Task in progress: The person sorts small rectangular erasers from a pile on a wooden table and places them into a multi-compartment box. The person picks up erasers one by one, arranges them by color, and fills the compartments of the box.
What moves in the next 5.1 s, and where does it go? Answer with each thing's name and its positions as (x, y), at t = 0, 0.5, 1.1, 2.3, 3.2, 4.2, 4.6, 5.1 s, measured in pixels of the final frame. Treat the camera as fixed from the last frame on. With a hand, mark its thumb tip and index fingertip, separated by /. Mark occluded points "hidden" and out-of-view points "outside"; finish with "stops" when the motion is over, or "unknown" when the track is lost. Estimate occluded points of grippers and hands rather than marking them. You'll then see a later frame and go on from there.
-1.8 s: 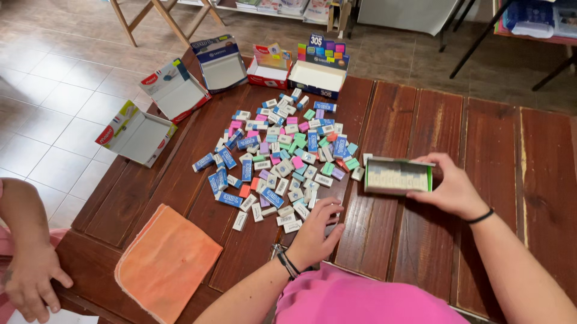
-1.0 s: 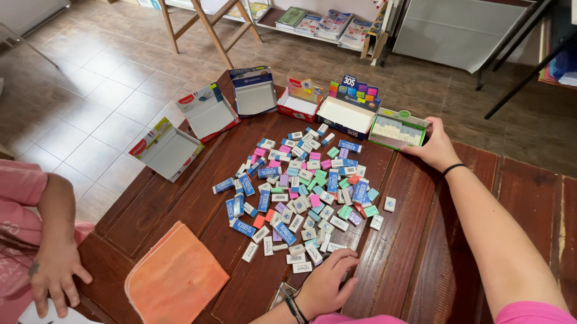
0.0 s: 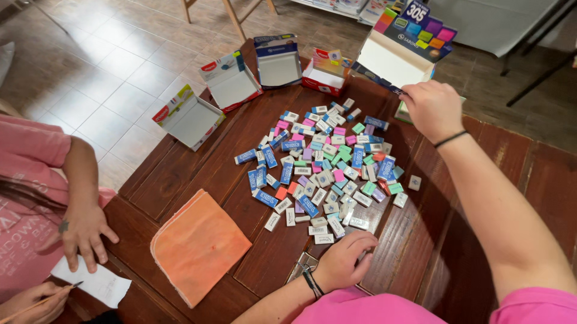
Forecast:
navy 305 display box: (398, 54) (420, 230) (414, 238) (414, 240) (425, 247) (427, 258) stops
pink eraser: (338, 176) (338, 176) hidden (423, 247) hidden (400, 235) stops
left hand: (368, 254)/(376, 245) (311, 197)/(317, 192) (342, 178)/(341, 177) (382, 250)/(378, 238) (377, 258)/(382, 258) (350, 215)/(351, 212) (287, 191)/(293, 184) (293, 189)/(290, 180)
right hand: (402, 94)/(403, 93) (433, 277)/(428, 268) (438, 291)/(439, 281) (428, 255)/(433, 242) (392, 231)/(392, 229) (451, 303)/(443, 295) (456, 294)/(457, 292) (455, 293)/(455, 291)

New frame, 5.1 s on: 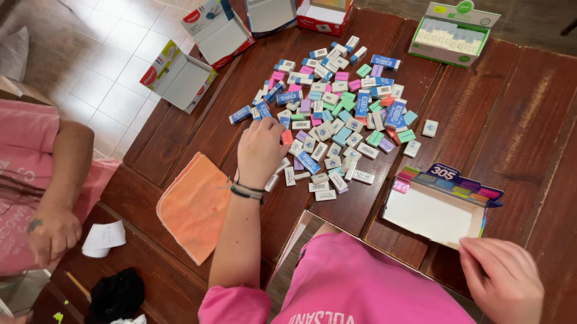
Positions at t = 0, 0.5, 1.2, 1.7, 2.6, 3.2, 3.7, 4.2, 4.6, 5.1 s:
orange eraser: (287, 137) (409, 204) (417, 189) stops
purple eraser: (298, 164) (298, 164) (298, 164) (298, 164) (286, 158) (397, 215) (438, 203) (435, 193) stops
left hand: (285, 145)/(281, 134) (412, 220)/(398, 200) (400, 220)/(393, 219) (402, 227)/(406, 207) (284, 162)/(281, 154) (391, 219)/(387, 213) (402, 227)/(401, 221) (396, 222)/(399, 224) (395, 223)/(399, 223) (349, 111)/(343, 98)
right hand: (464, 244)/(463, 243) (408, 208)/(411, 199) (416, 194)/(423, 190) (439, 202)/(450, 199) (475, 231)/(473, 237) (395, 228)/(404, 211) (436, 210)/(440, 197) (439, 201)/(436, 201) (439, 202)/(441, 197) (457, 242)/(459, 234)

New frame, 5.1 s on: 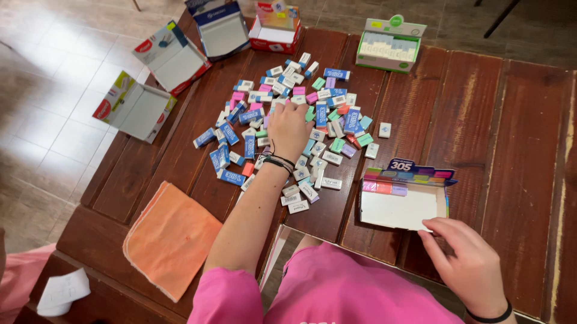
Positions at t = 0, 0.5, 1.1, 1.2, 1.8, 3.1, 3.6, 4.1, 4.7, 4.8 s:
mint green eraser: hidden hidden (304, 118) (310, 127) (390, 207) (411, 192) (413, 199) stops
light blue eraser: (365, 121) (365, 121) (365, 121) (365, 121) (365, 121) (365, 121) (365, 121) (364, 128) (444, 171) (448, 198)
left hand: (312, 123)/(305, 111) (312, 120)/(307, 111) (309, 123)/(309, 114) (317, 131)/(317, 118) (381, 219)/(387, 189) (366, 201)/(376, 175) (373, 204)/(371, 180) (378, 220)/(374, 181) (375, 223)/(375, 191) (376, 223)/(374, 189)
right hand: (425, 232)/(425, 224) (408, 232)/(407, 226) (427, 227)/(425, 224) (434, 224)/(431, 221) (417, 214)/(409, 198) (416, 199)/(414, 201) (385, 146)/(382, 140) (368, 133)/(366, 129) (433, 187)/(441, 167) (435, 211)/(448, 194)

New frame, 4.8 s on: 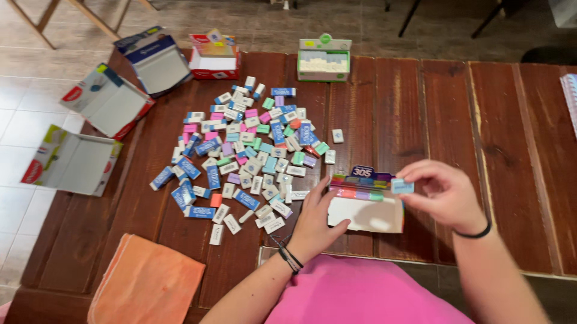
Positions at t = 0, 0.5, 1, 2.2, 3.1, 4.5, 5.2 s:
light blue eraser: (402, 186) (395, 208) (390, 207) (387, 203) (387, 199) (385, 190) (385, 190)
light blue eraser: hidden hidden (268, 172) (268, 172) (268, 172) (268, 172) (311, 183)
left hand: (348, 222)/(339, 192) (351, 223)/(333, 188) (352, 224)/(334, 188) (351, 225)/(334, 189) (350, 225)/(333, 190) (347, 222)/(336, 197) (259, 176)/(262, 173)
right hand: (395, 200)/(402, 183) (391, 212)/(401, 211) (392, 219)/(393, 205) (392, 218)/(398, 206) (387, 208)/(389, 197) (381, 195)/(401, 190) (423, 208)/(418, 204)

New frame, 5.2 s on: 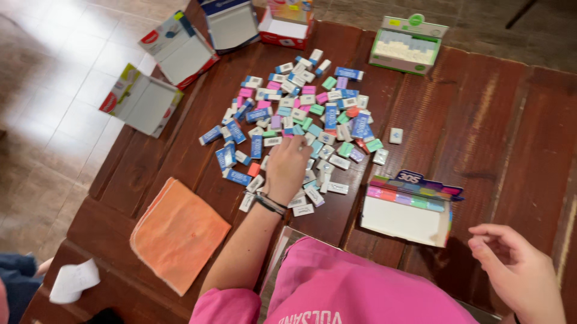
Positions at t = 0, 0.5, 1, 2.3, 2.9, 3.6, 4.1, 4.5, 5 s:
light blue eraser: (354, 177) (395, 200) (417, 229) (432, 218) (427, 218) stops
light blue eraser: (316, 148) (316, 148) (316, 148) (316, 148) (325, 153) (339, 161) (407, 219) (401, 223) (425, 227)
left hand: (302, 155)/(306, 154) (389, 204)/(394, 202) (422, 219)/(420, 222) (426, 219)/(433, 221) (318, 158)/(313, 147) (327, 164)/(334, 153) (401, 225)/(405, 214) (392, 225)/(397, 216) (413, 231)/(416, 218)
right hand: (475, 240)/(471, 234) (463, 227)/(462, 226) (456, 225)/(455, 220) (446, 226)/(446, 213) (450, 226)/(447, 218) (447, 226)/(447, 219) (445, 227)/(446, 219) (442, 226)/(445, 220) (449, 227)/(446, 220)

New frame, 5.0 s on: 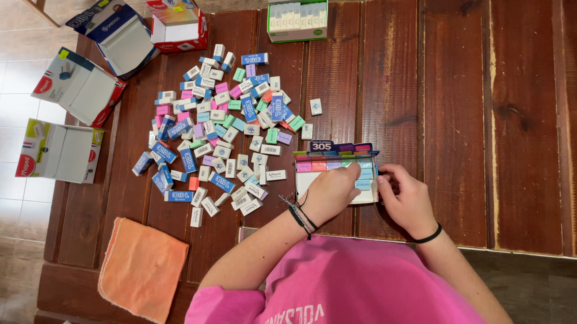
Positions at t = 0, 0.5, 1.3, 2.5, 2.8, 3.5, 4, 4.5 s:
mint green eraser: (271, 135) (271, 135) (266, 137) (350, 175) stops
purple eraser: (284, 138) (284, 138) (284, 138) (284, 138) (284, 138) (292, 137) (321, 179) (336, 176)
left hand: (354, 191)/(353, 178) (348, 194)/(347, 179) (270, 146)/(268, 130) (346, 182)/(342, 177) (348, 184)/(341, 178) (283, 133)/(286, 132) (316, 182)/(320, 177) (327, 175)/(331, 180)

